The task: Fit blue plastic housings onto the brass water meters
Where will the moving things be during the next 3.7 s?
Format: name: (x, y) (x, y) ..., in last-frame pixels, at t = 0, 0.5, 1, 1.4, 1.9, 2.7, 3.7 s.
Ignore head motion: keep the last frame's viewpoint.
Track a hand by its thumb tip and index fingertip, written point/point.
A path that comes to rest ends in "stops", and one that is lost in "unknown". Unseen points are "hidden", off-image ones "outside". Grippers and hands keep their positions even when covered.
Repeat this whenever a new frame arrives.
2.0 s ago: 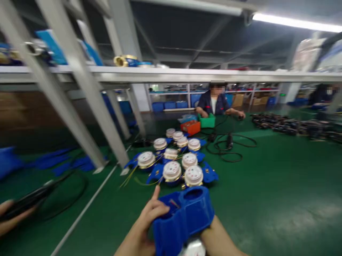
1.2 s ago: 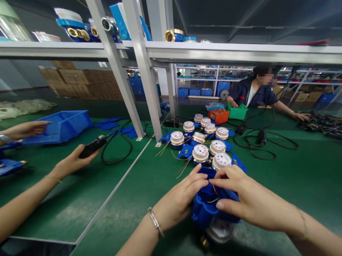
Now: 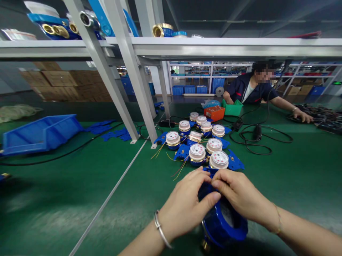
blue plastic housing: (222, 210) (223, 206) (224, 208) (233, 205) (235, 206) (242, 225) (239, 220)
brass water meter with white dial: (218, 226) (218, 226) (221, 222) (218, 213) (217, 212) (249, 253) (249, 252)
left hand: (215, 196)/(215, 184) (214, 191)/(212, 198) (212, 190)/(211, 195) (227, 181)/(225, 188) (227, 178)/(225, 183) (220, 205)/(212, 191) (222, 219)/(219, 194)
right hand: (213, 181)/(214, 191) (229, 197)/(221, 168) (230, 178)/(226, 167) (261, 214)/(256, 197) (262, 212)/(255, 198) (248, 190)/(235, 190) (248, 190)/(237, 191)

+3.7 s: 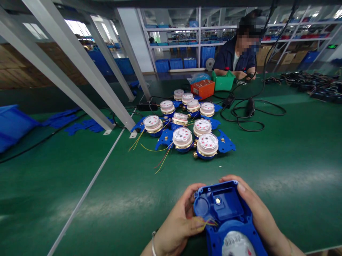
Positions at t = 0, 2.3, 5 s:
blue plastic housing: (227, 220) (282, 157) hidden
brass water meter with white dial: (238, 247) (290, 161) hidden
right hand: (237, 183)/(225, 182) (295, 148)/(286, 144) outside

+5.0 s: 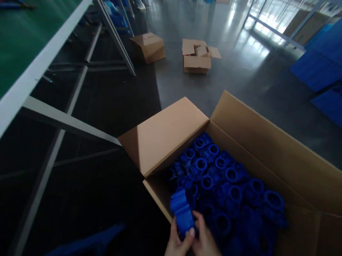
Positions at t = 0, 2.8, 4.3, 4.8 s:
left hand: (186, 226)/(178, 215) (188, 200)/(184, 179) outside unknown
right hand: (190, 229)/(193, 210) (243, 208)/(247, 203) outside/(159, 220) unknown

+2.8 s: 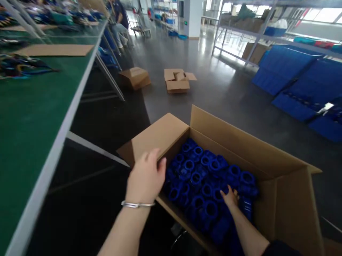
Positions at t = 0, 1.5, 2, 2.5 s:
left hand: (168, 169)/(166, 160) (168, 251)/(167, 242) unknown
right hand: (221, 189)/(225, 185) (146, 199)/(151, 179) unknown

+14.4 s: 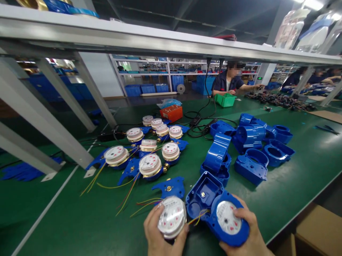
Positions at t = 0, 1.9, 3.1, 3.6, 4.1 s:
blue plastic housing: (218, 208) (255, 177) (229, 164) stops
brass water meter with white dial: (229, 218) (263, 181) (234, 162) stops
brass water meter with white dial: (172, 217) (173, 218) (168, 255) outside outside
blue plastic housing: (217, 152) (217, 152) (199, 145) (196, 145) (165, 195)
left hand: (182, 223)/(162, 207) (179, 225)/(162, 208) outside/(163, 241) outside/(130, 255) (109, 230)/(128, 203)
right hand: (226, 235)/(235, 215) (250, 192)/(266, 178) (193, 162)/(200, 151) (192, 162)/(194, 155) (183, 225)/(178, 226)

